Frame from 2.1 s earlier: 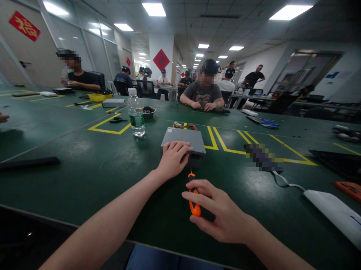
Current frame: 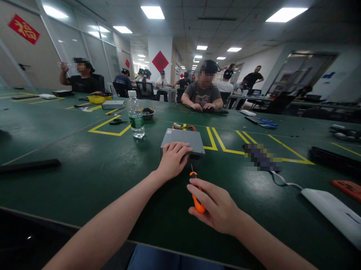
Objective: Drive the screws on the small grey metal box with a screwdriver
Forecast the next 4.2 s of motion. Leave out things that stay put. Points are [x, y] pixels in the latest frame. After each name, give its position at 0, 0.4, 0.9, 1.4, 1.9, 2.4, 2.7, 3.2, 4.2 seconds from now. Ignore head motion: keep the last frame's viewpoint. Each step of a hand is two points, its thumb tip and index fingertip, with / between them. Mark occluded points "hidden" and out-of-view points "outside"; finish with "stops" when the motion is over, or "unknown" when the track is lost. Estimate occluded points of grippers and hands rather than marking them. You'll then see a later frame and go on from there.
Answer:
orange and black screwdriver: [196, 188] [215, 194] [218, 192] [214, 192] [211, 192] [208, 192] stops
right hand: [192, 210]/[190, 190] [213, 203]/[209, 199] [215, 198]/[211, 195] [210, 197]/[207, 196] [207, 202]/[205, 198] [211, 216]/[201, 202] [204, 212]/[205, 206] [203, 215]/[204, 207] [205, 213]/[205, 202]

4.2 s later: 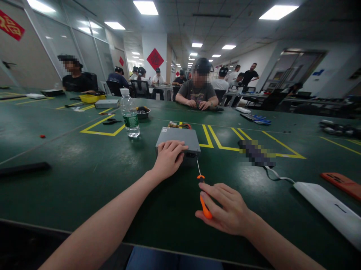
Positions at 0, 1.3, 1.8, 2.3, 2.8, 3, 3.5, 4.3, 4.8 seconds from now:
orange and black screwdriver: [204, 192] [209, 188] stops
right hand: [200, 211]/[201, 200] [204, 196]/[201, 196] [203, 197]/[204, 197] [204, 198]/[202, 197] [205, 198]/[203, 197] [206, 197]/[202, 198] [206, 194]/[205, 194] [206, 193]/[202, 195] [204, 197]/[202, 197]

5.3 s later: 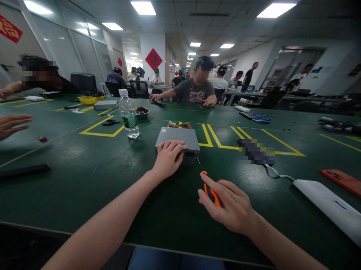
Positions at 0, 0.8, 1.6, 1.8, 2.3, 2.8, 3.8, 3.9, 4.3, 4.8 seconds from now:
orange and black screwdriver: [209, 187] [208, 187] [209, 188] [208, 188] [199, 189] [195, 189] [196, 189] [197, 188] [191, 188] [189, 188]
right hand: [203, 194]/[200, 194] [206, 201]/[201, 196] [206, 196]/[205, 194] [203, 191]/[205, 190] [198, 195]/[194, 193] [195, 194]/[190, 194] [195, 193]/[190, 193] [195, 192]/[190, 191] [191, 212]/[184, 194] [192, 214]/[181, 199]

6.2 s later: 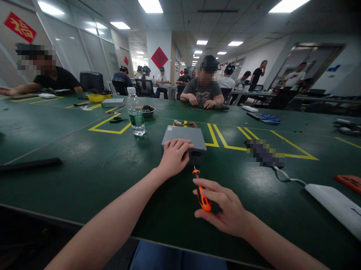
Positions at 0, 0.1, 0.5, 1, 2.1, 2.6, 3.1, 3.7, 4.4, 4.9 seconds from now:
right hand: [201, 213]/[199, 193] [202, 212]/[195, 191] [200, 215]/[197, 194] [197, 216]/[196, 193] [197, 215]/[192, 194] [198, 214]/[191, 194] [197, 213]/[189, 195] [194, 214]/[189, 198] [198, 215]/[192, 192] [200, 206]/[194, 190]

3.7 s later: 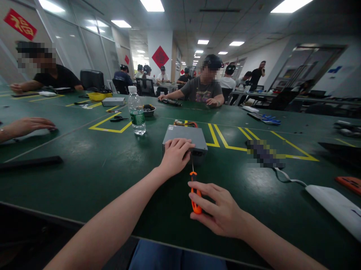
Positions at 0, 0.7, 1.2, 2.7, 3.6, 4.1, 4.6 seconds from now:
orange and black screwdriver: [195, 188] [199, 188] [199, 187] [202, 186] [206, 184] [206, 184] [204, 186]
right hand: [195, 214]/[190, 198] [199, 215]/[193, 192] [202, 206]/[195, 190] [200, 196]/[193, 194] [203, 191]/[198, 190] [202, 188]/[203, 188] [201, 191]/[196, 189]

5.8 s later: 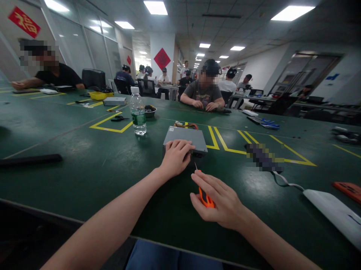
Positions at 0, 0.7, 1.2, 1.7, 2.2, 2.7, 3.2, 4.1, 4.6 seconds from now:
orange and black screwdriver: [203, 187] [205, 186] [203, 187] [206, 186] [206, 186] [205, 186] [209, 182] [224, 184] [215, 190]
right hand: [198, 194]/[192, 191] [203, 188]/[199, 189] [200, 193]/[196, 184] [200, 192]/[200, 190] [202, 192]/[197, 190] [204, 189]/[200, 188] [205, 188]/[208, 188] [220, 188]/[220, 189] [210, 198]/[206, 196]

